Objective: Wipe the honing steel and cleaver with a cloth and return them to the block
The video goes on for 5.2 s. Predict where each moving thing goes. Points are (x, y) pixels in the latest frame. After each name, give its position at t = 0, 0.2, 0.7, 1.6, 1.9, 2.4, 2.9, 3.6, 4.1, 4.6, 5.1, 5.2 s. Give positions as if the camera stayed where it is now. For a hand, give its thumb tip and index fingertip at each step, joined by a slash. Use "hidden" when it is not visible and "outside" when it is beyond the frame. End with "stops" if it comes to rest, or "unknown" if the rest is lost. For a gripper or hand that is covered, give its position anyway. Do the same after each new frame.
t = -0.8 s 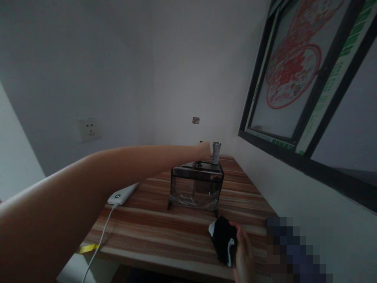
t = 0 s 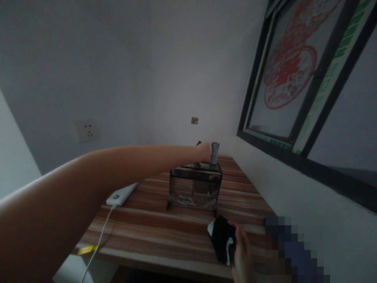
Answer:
black cloth with white edge: (223, 239) (223, 239) (222, 243) (186, 241) (185, 237) (188, 235) (188, 234) (190, 236) stops
steel cleaver: (214, 158) (214, 158) (214, 158) (214, 158) (214, 158) (214, 158) (214, 158) (212, 160) (210, 157) (230, 141) (290, 119) (338, 129)
left hand: (204, 156)/(205, 160) (207, 156)/(208, 159) (221, 221)/(221, 216) (181, 222)/(180, 222) (178, 216)/(176, 213) (185, 230)/(186, 227) stops
right hand: (238, 228)/(230, 225) (238, 229)/(231, 225) (238, 228)/(230, 225) (190, 240)/(194, 219) (196, 241)/(200, 222) (216, 197)/(214, 194) (215, 154)/(205, 155) (209, 154)/(214, 160) (213, 141)/(221, 147) (261, 122)/(264, 128) (311, 178)/(332, 188) (318, 199)/(336, 227)

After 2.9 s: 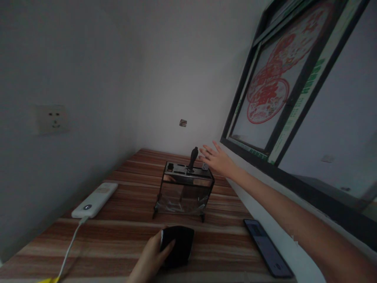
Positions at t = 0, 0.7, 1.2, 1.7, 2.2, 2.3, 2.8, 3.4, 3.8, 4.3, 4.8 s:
black cloth with white edge: (178, 244) (179, 247) (179, 248) (179, 247) (179, 248) (178, 249) (165, 235) (159, 239) (183, 264) (186, 259) (183, 239)
steel cleaver: (205, 167) (205, 167) (204, 163) (224, 149) (279, 138) (315, 151) (218, 220) (189, 230) (181, 229) (177, 224) (179, 207)
left hand: (174, 241)/(175, 237) (174, 243)/(175, 239) (173, 242)/(174, 240) (173, 243)/(174, 240) (174, 242)/(174, 241) (174, 242)/(175, 239) (160, 232)/(158, 226) (154, 247)/(155, 233) outside/(191, 261) (175, 281)/(199, 256) (177, 260)/(197, 235)
right hand: (209, 161)/(199, 161) (202, 161)/(206, 166) (207, 148)/(214, 155) (253, 136)/(254, 141) (294, 188)/(305, 196) (300, 206)/(310, 228) outside outside outside (195, 278)/outside (200, 257)/(194, 266)

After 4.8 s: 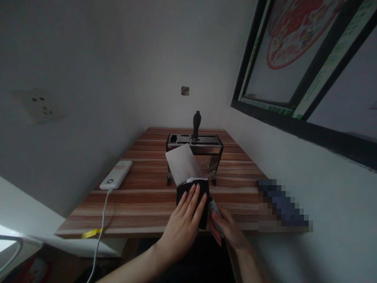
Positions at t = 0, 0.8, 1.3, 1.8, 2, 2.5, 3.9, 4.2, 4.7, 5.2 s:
black cloth with white edge: (193, 200) (193, 196) (180, 176) (170, 156) (170, 155) (182, 176) (182, 176) (177, 164) (172, 153) (173, 159)
left hand: (190, 215)/(207, 196) (199, 214)/(209, 194) (186, 192)/(196, 171) (178, 173)/(184, 151) (175, 173)/(183, 150) (186, 195)/(198, 174) (188, 190)/(198, 175) (183, 180)/(192, 164) (179, 167)/(185, 150) (180, 175)/(187, 157)
right hand: (211, 212)/(207, 219) (209, 213)/(208, 220) (207, 214)/(205, 217) (205, 219)/(205, 218) (205, 220)/(205, 219) (206, 218)/(205, 217) (205, 218)/(206, 217) stops

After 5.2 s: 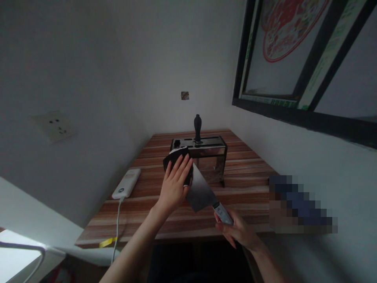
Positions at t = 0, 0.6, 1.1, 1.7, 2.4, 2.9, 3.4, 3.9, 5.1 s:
black cloth with white edge: (178, 164) (178, 168) (166, 158) (184, 189) (203, 206) (205, 198) (208, 205) (203, 199) (176, 159)
left hand: (186, 179)/(192, 161) (182, 182)/(190, 164) (160, 167)/(163, 152) (179, 199)/(177, 181) (189, 202)/(200, 197) (196, 201)/(206, 194) (204, 215)/(221, 208) (209, 219)/(219, 199) (186, 171)/(189, 154)

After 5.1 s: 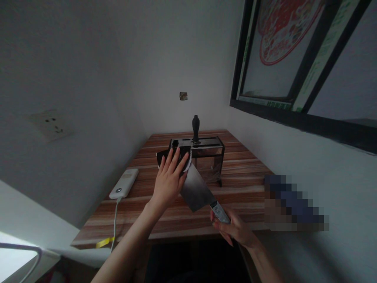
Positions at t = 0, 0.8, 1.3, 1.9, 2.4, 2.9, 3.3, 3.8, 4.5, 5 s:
black cloth with white edge: (174, 159) (200, 195) (198, 200) (185, 176) (172, 155) (182, 171) (197, 193) (202, 199) (197, 194) (197, 196)
steel cleaver: (192, 183) (191, 179) (185, 179) (188, 179) (190, 181) (189, 179) (189, 176) stops
left hand: (184, 170)/(187, 154) (208, 214)/(216, 194) (209, 220)/(215, 198) (193, 189)/(201, 172) (182, 165)/(185, 149) (193, 183)/(197, 166) (210, 209)/(213, 189) (213, 215)/(218, 196) (210, 209)/(212, 189) (204, 213)/(212, 194)
right hand: (213, 223)/(211, 220) (214, 221)/(212, 217) (210, 221)/(208, 218) (209, 222)/(210, 217) (209, 222)/(210, 217) (210, 222)/(211, 217) (211, 221)/(210, 213) (211, 219)/(212, 215) (210, 220)/(208, 212) (211, 220)/(209, 213)

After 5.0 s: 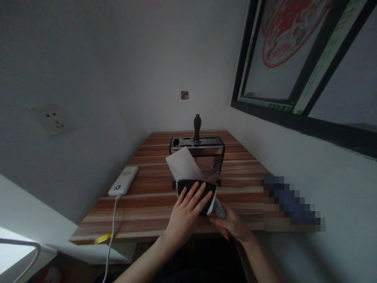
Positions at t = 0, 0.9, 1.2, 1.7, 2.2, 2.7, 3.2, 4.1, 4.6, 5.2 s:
black cloth with white edge: (197, 195) (198, 195) (194, 188) (180, 172) (178, 160) (178, 160) (185, 170) (197, 190) (182, 169) (174, 158)
left hand: (203, 212)/(212, 193) (192, 206)/(212, 193) (189, 199)/(208, 187) (175, 186)/(193, 170) (182, 172)/(190, 157) (186, 170)/(191, 155) (194, 182)/(203, 165) (208, 206)/(216, 188) (191, 182)/(198, 166) (185, 167)/(188, 150)

